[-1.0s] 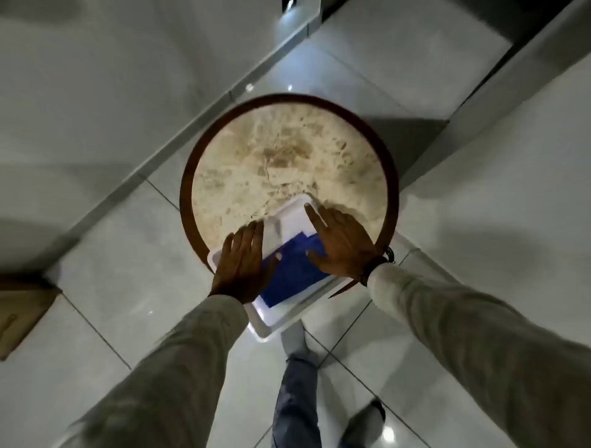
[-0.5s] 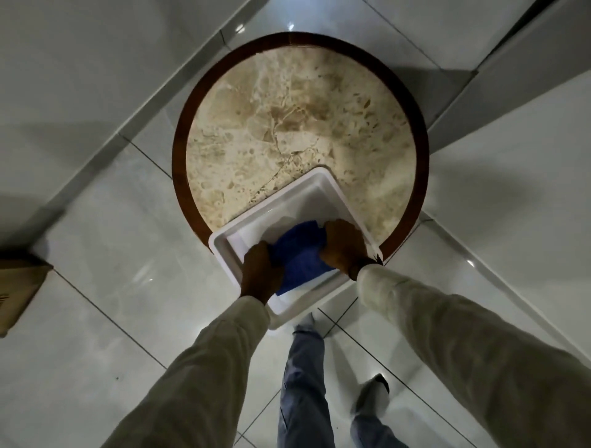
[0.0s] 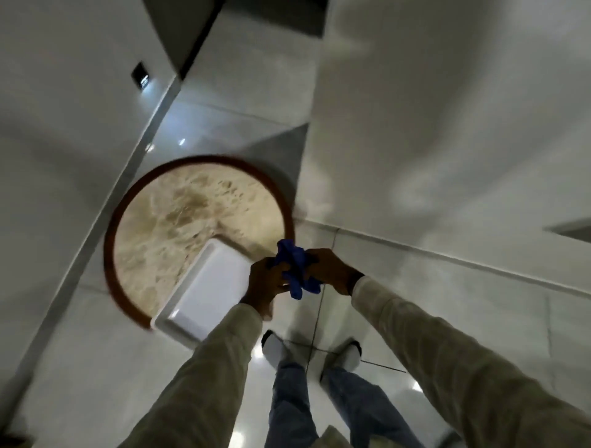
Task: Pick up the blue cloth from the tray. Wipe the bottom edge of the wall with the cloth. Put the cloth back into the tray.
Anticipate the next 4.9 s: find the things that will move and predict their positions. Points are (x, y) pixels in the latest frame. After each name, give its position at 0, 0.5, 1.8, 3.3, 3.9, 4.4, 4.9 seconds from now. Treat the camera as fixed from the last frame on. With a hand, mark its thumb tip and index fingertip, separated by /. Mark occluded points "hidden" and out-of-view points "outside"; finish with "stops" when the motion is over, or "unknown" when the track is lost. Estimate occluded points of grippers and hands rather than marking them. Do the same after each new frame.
blue cloth: (295, 268) (470, 278) (376, 245) (382, 245) (406, 250) (428, 241) (332, 240)
left hand: (287, 268)/(289, 269) (445, 248)/(431, 255) (403, 237)/(419, 237) unknown
right hand: (307, 276)/(302, 268) (476, 289)/(471, 274) (372, 245)/(376, 243) (378, 245)/(380, 245) (406, 253)/(411, 250) (428, 250)/(428, 237) (356, 239)/(347, 228)

